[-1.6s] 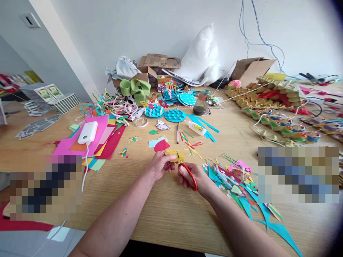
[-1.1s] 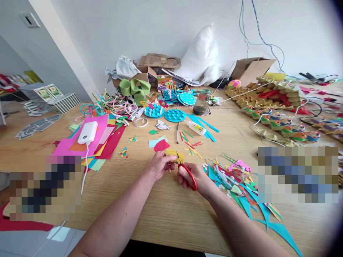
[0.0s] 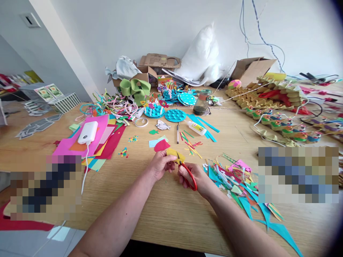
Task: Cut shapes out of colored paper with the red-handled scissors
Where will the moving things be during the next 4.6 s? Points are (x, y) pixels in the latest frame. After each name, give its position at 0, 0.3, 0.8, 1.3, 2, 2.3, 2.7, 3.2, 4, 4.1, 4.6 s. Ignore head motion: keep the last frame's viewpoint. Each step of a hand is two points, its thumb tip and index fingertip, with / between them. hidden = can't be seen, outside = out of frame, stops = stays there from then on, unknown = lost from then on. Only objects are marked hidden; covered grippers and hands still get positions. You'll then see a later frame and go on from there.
right hand: (176, 167)/(179, 176) (176, 167)/(180, 176) (176, 167)/(180, 176) (176, 167)/(180, 176) (177, 167)/(180, 176) (176, 167)/(180, 177) (176, 167)/(180, 177) (177, 168)/(180, 177) (180, 164)/(181, 177) (180, 164)/(181, 177) (182, 162)/(180, 177)

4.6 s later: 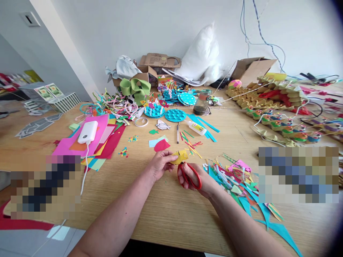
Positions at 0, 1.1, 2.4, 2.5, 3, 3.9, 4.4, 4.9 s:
right hand: (182, 162)/(180, 177) (180, 163)/(180, 176) (180, 164)/(180, 175) (179, 164)/(180, 176) (179, 164)/(181, 176) (177, 167)/(180, 181) stops

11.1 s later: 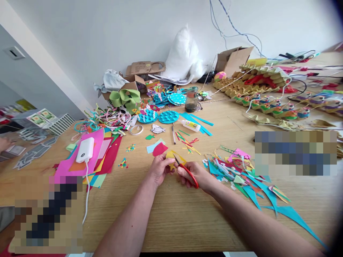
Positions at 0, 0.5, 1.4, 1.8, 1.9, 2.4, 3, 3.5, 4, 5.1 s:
right hand: (174, 171)/(182, 180) (174, 170)/(183, 180) (174, 171)/(182, 179) (174, 171)/(181, 178) (174, 171)/(181, 178) (174, 171)/(181, 178) (174, 172)/(180, 177) (173, 171)/(180, 177) (175, 170)/(181, 177) (178, 165)/(182, 178)

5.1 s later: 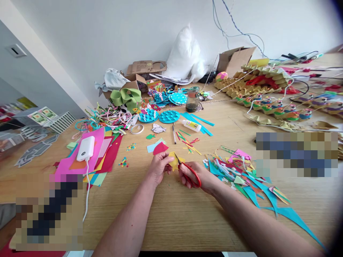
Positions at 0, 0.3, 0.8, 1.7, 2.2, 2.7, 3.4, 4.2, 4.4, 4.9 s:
right hand: (178, 165)/(182, 178) (177, 166)/(181, 178) (177, 169)/(181, 180) (175, 172)/(181, 179) stops

